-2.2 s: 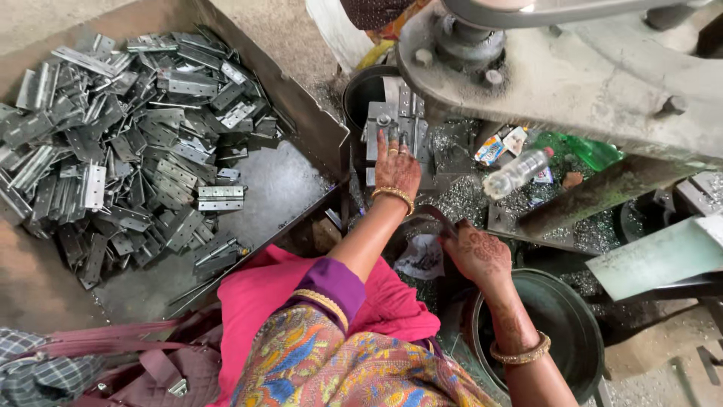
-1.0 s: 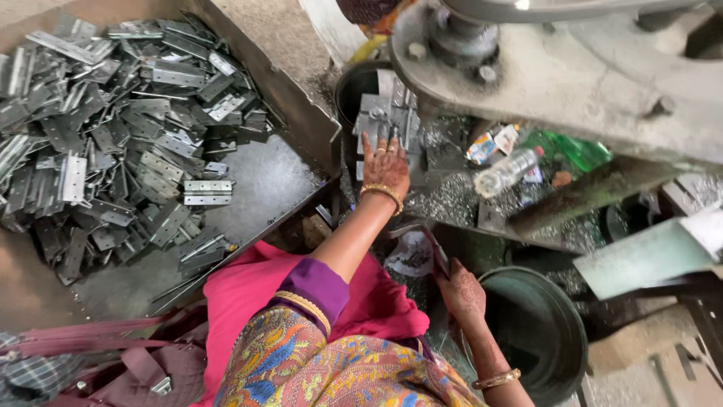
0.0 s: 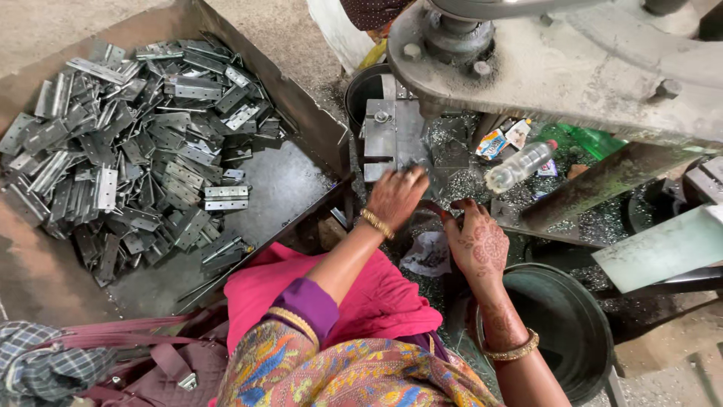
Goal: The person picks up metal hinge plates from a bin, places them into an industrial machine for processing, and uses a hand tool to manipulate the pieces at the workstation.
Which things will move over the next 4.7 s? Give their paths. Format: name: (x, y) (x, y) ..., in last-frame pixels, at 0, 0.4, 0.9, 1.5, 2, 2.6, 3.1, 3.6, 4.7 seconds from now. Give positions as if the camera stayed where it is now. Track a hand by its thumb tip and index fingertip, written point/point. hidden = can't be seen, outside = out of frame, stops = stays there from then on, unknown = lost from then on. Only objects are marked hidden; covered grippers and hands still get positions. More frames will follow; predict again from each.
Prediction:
curved metal machine lever: (442, 214) (440, 210) (443, 209) (440, 208) (445, 219) (445, 218) (446, 232) (446, 231) (435, 225)
steel hinge: (413, 172) (410, 158) (409, 149) (401, 142) (397, 141) (400, 128) (398, 119) (394, 121) (404, 127)
left hand: (419, 184)/(426, 174) (410, 174)/(406, 166) (418, 166)/(411, 156) (417, 157)/(409, 151) (414, 165)/(410, 161) (412, 148)/(407, 140) (409, 146)/(403, 134) (412, 146)/(406, 132) (246, 220)/(243, 209)
right hand: (444, 214)/(457, 204) (444, 214)/(458, 205) (443, 220)/(459, 206) (445, 232)/(463, 221) (452, 242)/(468, 235) (448, 239)/(467, 234) (447, 253)/(467, 241) (446, 248)/(465, 243) (465, 221)/(484, 221)

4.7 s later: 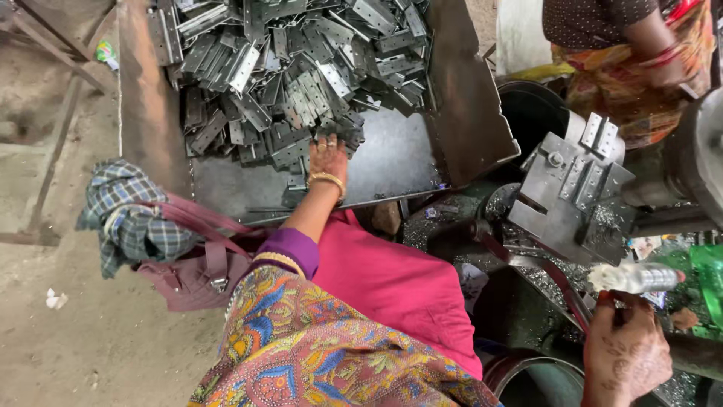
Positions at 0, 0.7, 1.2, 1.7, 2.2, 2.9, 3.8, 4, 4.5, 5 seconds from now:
curved metal machine lever: (557, 278) (570, 292) (574, 285) (574, 287) (548, 279) (545, 282) (540, 288) (545, 283) (568, 289) (566, 285)
steel hinge: (339, 136) (363, 165) (378, 180) (595, 186) (602, 209) (607, 193) (599, 187) (612, 173) (600, 237) (601, 219)
left hand: (345, 154)/(345, 141) (362, 167)/(364, 162) (381, 183)/(379, 179) (549, 209)/(546, 198) (563, 222)/(557, 202) (561, 209)/(552, 202) (562, 199)/(556, 185) (570, 192)/(567, 175) (545, 248)/(545, 231) (558, 225)/(554, 211)
right hand: (603, 297)/(619, 306) (605, 315)/(619, 308) (599, 313)/(614, 309) (579, 304)/(592, 303) (539, 306)/(556, 302) (539, 305)/(553, 304) (531, 312)/(548, 312) (534, 310)/(549, 310) (569, 301)/(588, 292) (565, 300)/(583, 289)

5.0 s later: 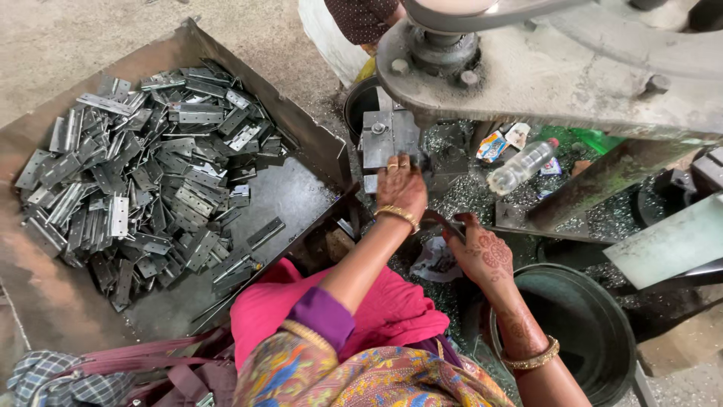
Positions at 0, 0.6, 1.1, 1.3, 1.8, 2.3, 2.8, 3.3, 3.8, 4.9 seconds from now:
curved metal machine lever: (443, 222) (452, 234) (455, 229) (451, 225) (450, 235) (452, 244) (453, 243) (454, 232) (456, 243) (469, 209)
steel hinge: (410, 162) (399, 150) (401, 149) (400, 157) (400, 153) (398, 143) (399, 132) (398, 122) (397, 124) (419, 133)
left hand: (417, 179)/(412, 170) (414, 173)/(410, 162) (412, 170)/(409, 161) (413, 178)/(408, 167) (409, 171)/(406, 164) (409, 166)/(405, 156) (409, 161)/(405, 150) (414, 153)/(408, 142) (416, 155)/(410, 146) (289, 243)/(281, 236)
right hand: (444, 234)/(461, 216) (453, 256)/(471, 243) (453, 252)/(469, 240) (452, 245)/(469, 234) (452, 256)/(468, 248) (452, 265)/(468, 260) (453, 264)/(473, 254) (454, 255)/(474, 241) (456, 268)/(475, 262) (498, 198)/(505, 197)

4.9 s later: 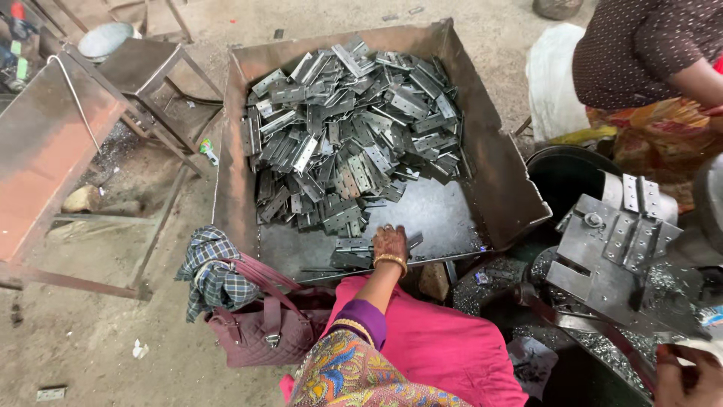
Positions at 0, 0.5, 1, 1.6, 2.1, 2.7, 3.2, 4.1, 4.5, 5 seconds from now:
curved metal machine lever: (612, 336) (625, 357) (643, 378) (638, 351) (620, 352) (591, 349) (588, 358) (598, 353) (594, 347) (602, 359)
steel hinge: (407, 243) (522, 267) outside (650, 325) (658, 298) (669, 270) (676, 251) (672, 253) (673, 252) (666, 267)
left hand: (402, 243)/(398, 232) (491, 270)/(494, 250) (617, 353)/(626, 331) (566, 278)/(571, 266) (586, 292)/(581, 272) (594, 275)/(589, 260) (599, 257)/(593, 243) (596, 262)/(594, 244) (597, 265)/(594, 245) (592, 276)/(590, 255)
right hand: (661, 350)/(670, 354) (636, 372)/(666, 359) (633, 382)/(664, 345) (653, 365)/(676, 349) (612, 363)/(645, 349) (581, 381)/(603, 384) (577, 387)/(606, 386) (586, 381)/(613, 381) (585, 376)/(612, 376) (604, 384)/(634, 379)

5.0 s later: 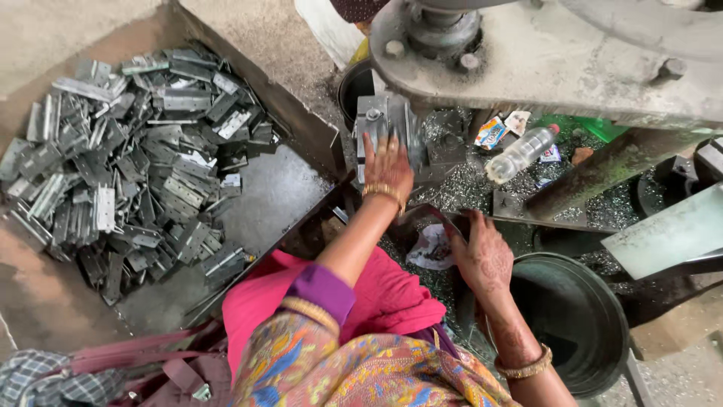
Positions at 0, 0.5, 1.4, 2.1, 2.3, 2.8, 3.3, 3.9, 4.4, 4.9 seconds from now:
curved metal machine lever: (442, 218) (441, 205) (449, 215) (445, 234) (446, 217) (447, 216) (446, 212) (446, 226) (452, 226) (437, 202)
steel hinge: (401, 130) (408, 142) (403, 141) (397, 128) (400, 123) (400, 120) (400, 114) (392, 105) (397, 102) (402, 117)
left hand: (409, 162)/(402, 145) (414, 158)/(404, 147) (409, 161)/(404, 149) (403, 148)/(398, 143) (405, 148)/(401, 141) (411, 143)/(405, 139) (410, 150)/(405, 136) (407, 142)/(400, 128) (408, 138)/(406, 125) (256, 227)/(248, 220)
right hand: (449, 236)/(467, 217) (440, 208)/(455, 192) (449, 239)/(465, 228) (449, 258)/(463, 251) (451, 246)/(467, 235) (452, 242)/(471, 231) (449, 240)/(469, 226) (448, 249)/(463, 240) (453, 250)/(469, 246) (471, 213)/(480, 213)

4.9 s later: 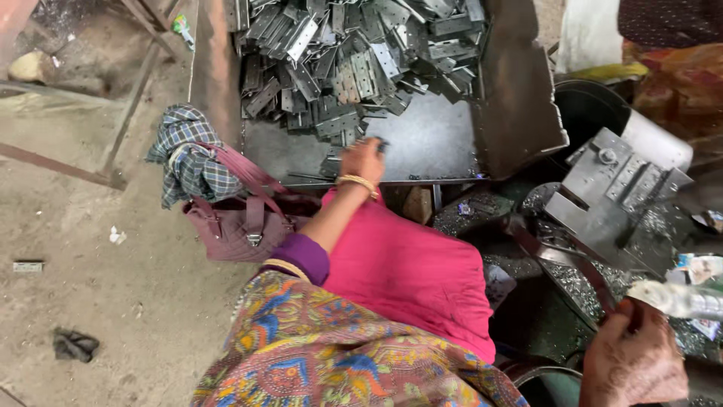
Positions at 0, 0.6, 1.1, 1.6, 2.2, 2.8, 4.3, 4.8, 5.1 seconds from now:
curved metal machine lever: (590, 271) (579, 269) (588, 271) (587, 283) (547, 299) (548, 300) (560, 299) (611, 296) (605, 287)
steel hinge: hidden (343, 132) (463, 168) (586, 206) (591, 189) (588, 187) (611, 166) (619, 204) (583, 205)
left hand: (381, 154)/(378, 143) (341, 136)/(336, 136) (453, 171)/(458, 163) (584, 239)/(578, 224) (586, 213)/(583, 197) (582, 208)/(571, 200) (589, 198)/(586, 184) (613, 226)/(620, 217) (575, 234)/(573, 220)
right hand: (625, 310)/(628, 314) (631, 319)/(631, 317) (595, 304)/(606, 306) (565, 308)/(599, 300) (536, 319)/(552, 322) (537, 318)/(557, 321) (549, 318)/(580, 318) (617, 295)/(644, 289) (613, 301)/(637, 293)

